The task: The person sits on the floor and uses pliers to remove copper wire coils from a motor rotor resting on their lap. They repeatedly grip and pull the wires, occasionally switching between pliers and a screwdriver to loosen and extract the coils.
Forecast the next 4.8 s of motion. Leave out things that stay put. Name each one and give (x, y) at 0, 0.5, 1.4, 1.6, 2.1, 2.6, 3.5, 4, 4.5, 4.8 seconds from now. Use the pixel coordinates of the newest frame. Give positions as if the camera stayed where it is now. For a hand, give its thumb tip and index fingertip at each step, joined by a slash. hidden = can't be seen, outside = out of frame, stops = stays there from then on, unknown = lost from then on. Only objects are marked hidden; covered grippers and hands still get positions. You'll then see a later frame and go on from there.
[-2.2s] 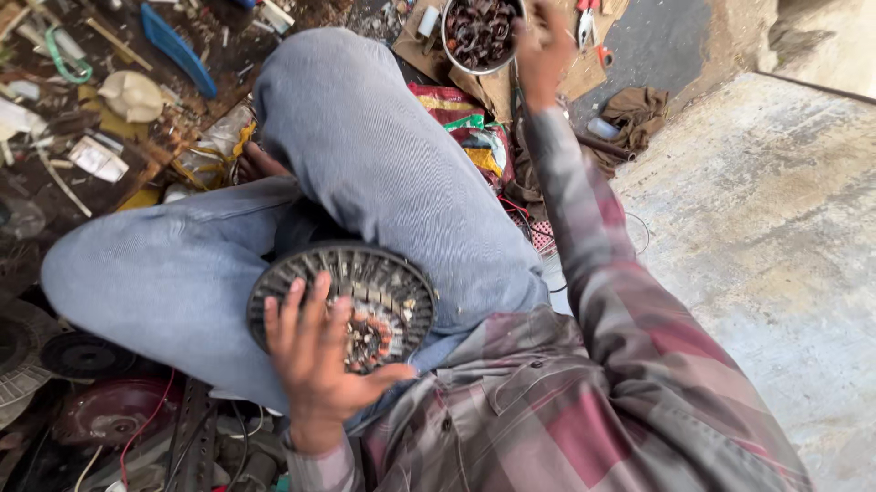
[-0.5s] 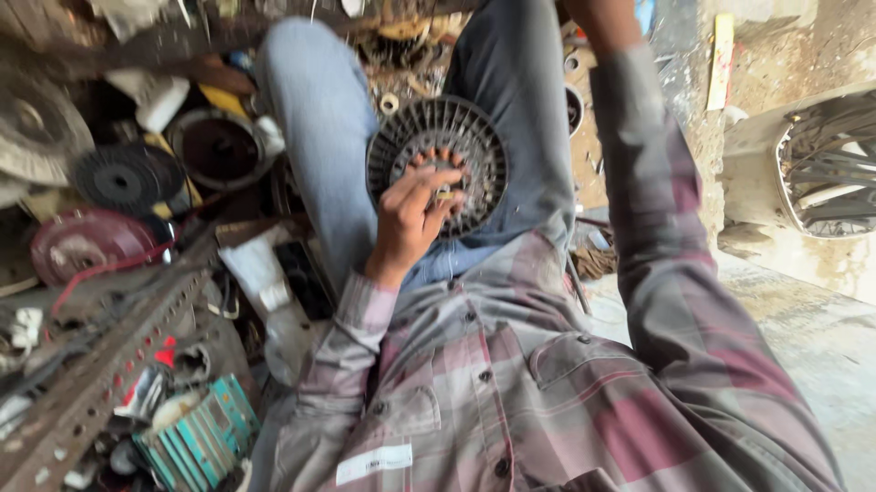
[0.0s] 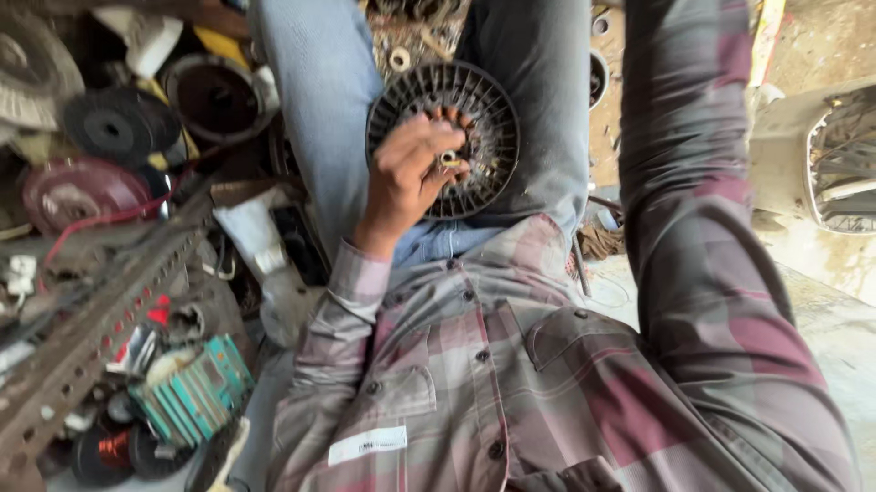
round black ribbed motor rotor with copper coils: (443, 141) (443, 141) (446, 143) (447, 143) (452, 146) (433, 139) (432, 139) (431, 140) (431, 141) (423, 145)
cutting pliers with red and yellow handles: hidden hidden (574, 194) (573, 198) (573, 208) (579, 160) hidden hidden outside (658, 3)
left hand: (468, 168)/(459, 132) (486, 169)/(458, 76) (461, 136)/(482, 101) (457, 134)/(474, 105) (469, 141)/(463, 130) (456, 143)/(463, 108) (451, 139)/(460, 101) (453, 140)/(463, 101) (449, 138)/(457, 100) (443, 137)/(452, 103)

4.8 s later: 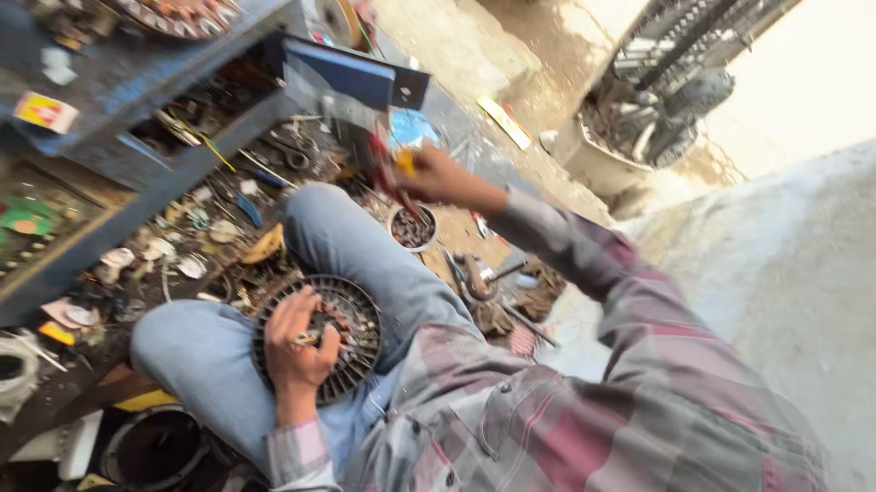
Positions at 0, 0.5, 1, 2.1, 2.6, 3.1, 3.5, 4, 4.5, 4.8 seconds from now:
round black ribbed motor rotor with copper coils: (318, 339) (326, 325) (327, 328) (328, 327) (341, 331) (326, 333) (325, 332) (326, 329) (331, 326) (334, 327)
cutting pliers with red and yellow handles: (386, 159) (456, 307) (427, 295) (439, 275) (438, 295) (429, 299) (422, 297) (422, 288) (438, 294) (425, 286)
left hand: (328, 322)/(316, 297) (340, 307)/(325, 284) (340, 307)/(324, 283) (341, 299)/(330, 275) (350, 306)/(341, 294) (337, 308)/(328, 276) (337, 306)/(332, 275) (337, 302)/(327, 272) (348, 300)/(337, 276) (345, 303)/(332, 265)
right hand: (388, 177)/(401, 185) (492, 316)/(473, 311) (459, 303)/(460, 300) (476, 292)/(465, 294) (453, 312)/(468, 299) (456, 303)/(470, 288) (458, 320)/(430, 310) (442, 299)/(454, 288) (462, 306)/(471, 296) (455, 302)/(462, 293)

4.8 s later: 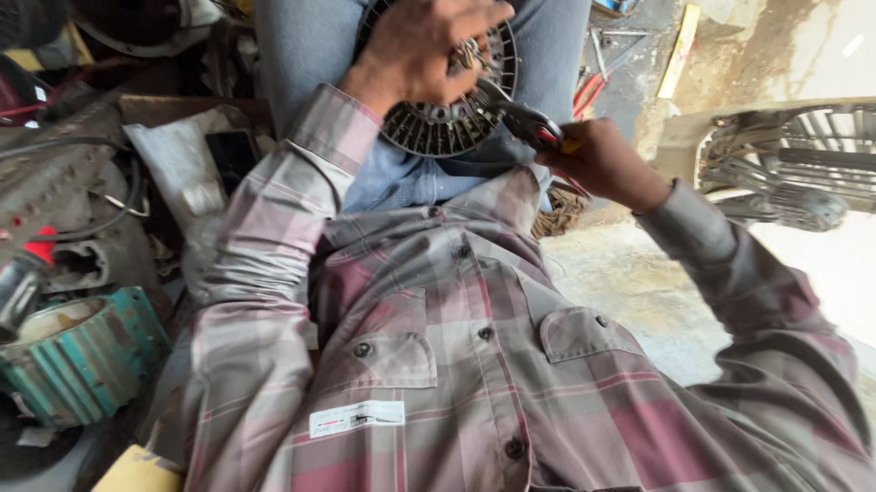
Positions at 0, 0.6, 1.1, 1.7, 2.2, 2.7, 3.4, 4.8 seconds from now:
cutting pliers with red and yellow handles: (534, 127) (537, 135) (523, 139) (538, 137) (526, 132) (534, 144) (521, 139) (540, 148)
left hand: (473, 63)/(506, 9) (478, 59)/(506, 14) (467, 59)/(501, 18) (479, 64)/(505, 14) (487, 56)/(491, 14) (490, 58)/(500, 3) (486, 61)/(500, 5) (486, 75)/(488, 18)
right hand: (544, 168)/(554, 167) (544, 168)/(535, 139) (522, 173)/(544, 151) (535, 180)/(551, 173) (537, 161)/(548, 169) (537, 186)/(537, 156) (520, 167)/(537, 167) (545, 175)/(562, 176)

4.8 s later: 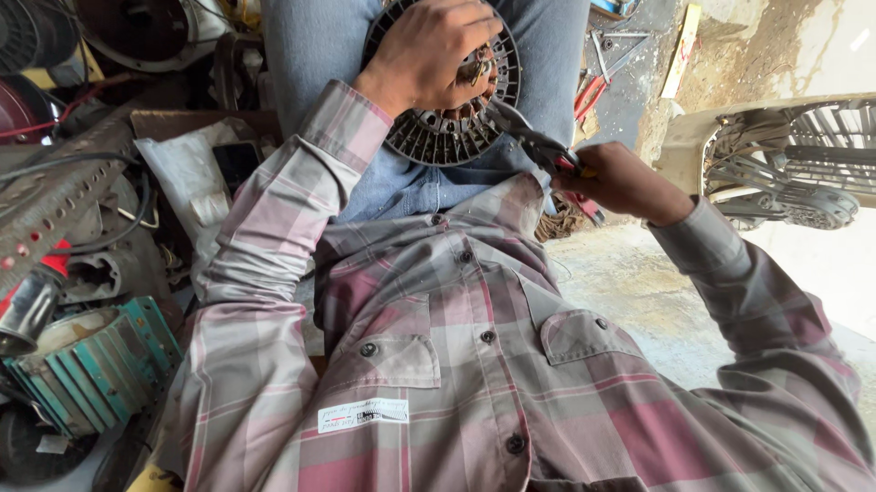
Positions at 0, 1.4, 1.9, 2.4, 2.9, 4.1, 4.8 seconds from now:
cutting pliers with red and yellow handles: (547, 152) (536, 137) (530, 149) (540, 149) (533, 133) (534, 130) (542, 152)
left hand: (493, 81)/(493, 25) (503, 76)/(509, 17) (498, 76)/(514, 32) (494, 76)/(498, 22) (498, 64)/(509, 11) (497, 64)/(510, 12) (482, 66)/(489, 14)
right hand: (553, 179)/(570, 180) (538, 167)/(549, 161) (534, 179)/(546, 168) (545, 184)/(555, 183) (547, 166)/(558, 164) (530, 172)/(539, 170) (542, 187)/(558, 198)

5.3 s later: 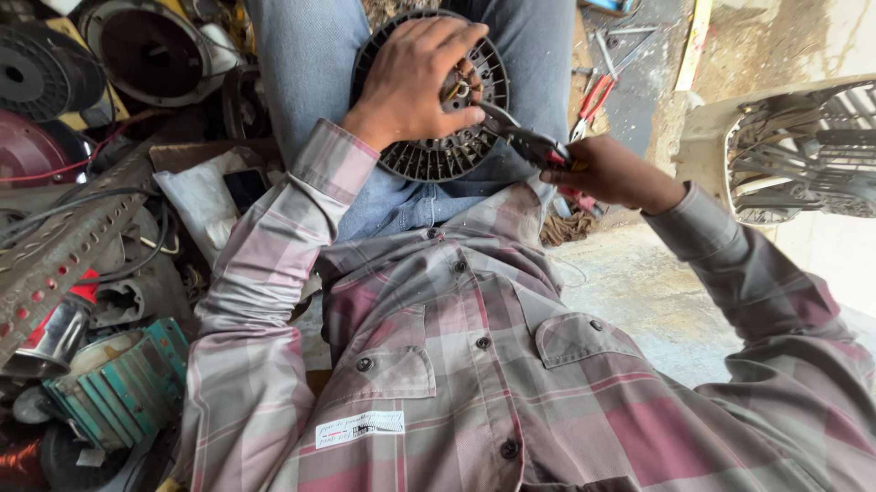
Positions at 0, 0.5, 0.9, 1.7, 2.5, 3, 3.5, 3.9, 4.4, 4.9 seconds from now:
cutting pliers with red and yellow handles: (538, 148) (536, 134) (541, 156) (539, 165) (541, 146) (532, 148) (527, 146) (528, 150) (534, 154) (533, 147)
left hand: (473, 104)/(479, 30) (479, 96)/(488, 28) (494, 99)/(499, 30) (494, 95)/(479, 11) (491, 84)/(485, 11) (497, 87)/(490, 9) (494, 81)/(492, 19) (490, 84)/(498, 23) (478, 87)/outside (485, 84)/outside
right hand: (544, 180)/(560, 186) (542, 161)/(558, 160) (540, 205)/(530, 194) (546, 200)/(560, 192) (544, 182)/(538, 159) (532, 173)/(554, 178) (524, 190)/(531, 185) (529, 176)/(538, 176) (539, 179)/(551, 181) (545, 183)/(540, 171)

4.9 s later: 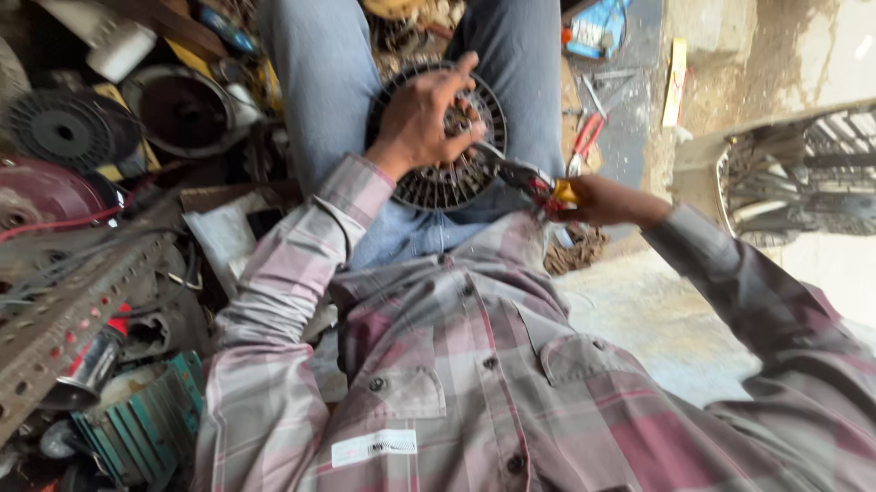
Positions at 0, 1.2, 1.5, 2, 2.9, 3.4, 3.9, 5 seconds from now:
cutting pliers with red and yellow handles: (531, 180) (524, 186) (525, 186) (528, 199) (523, 183) (510, 186) (510, 179) (521, 200)
left hand: (483, 126)/(476, 54) (487, 132)/(484, 55) (489, 137)/(488, 60) (478, 151)/(467, 58) (475, 142)/(479, 57) (478, 153)/(475, 83) (472, 145)/(472, 84) (469, 152)/(467, 74)
right hand: (545, 213)/(539, 202) (518, 228)/(528, 227) (522, 210)/(539, 207) (529, 225)/(543, 221) (530, 220)/(516, 205) (509, 203)/(533, 204) (508, 216)/(515, 214) (524, 219)/(538, 216)

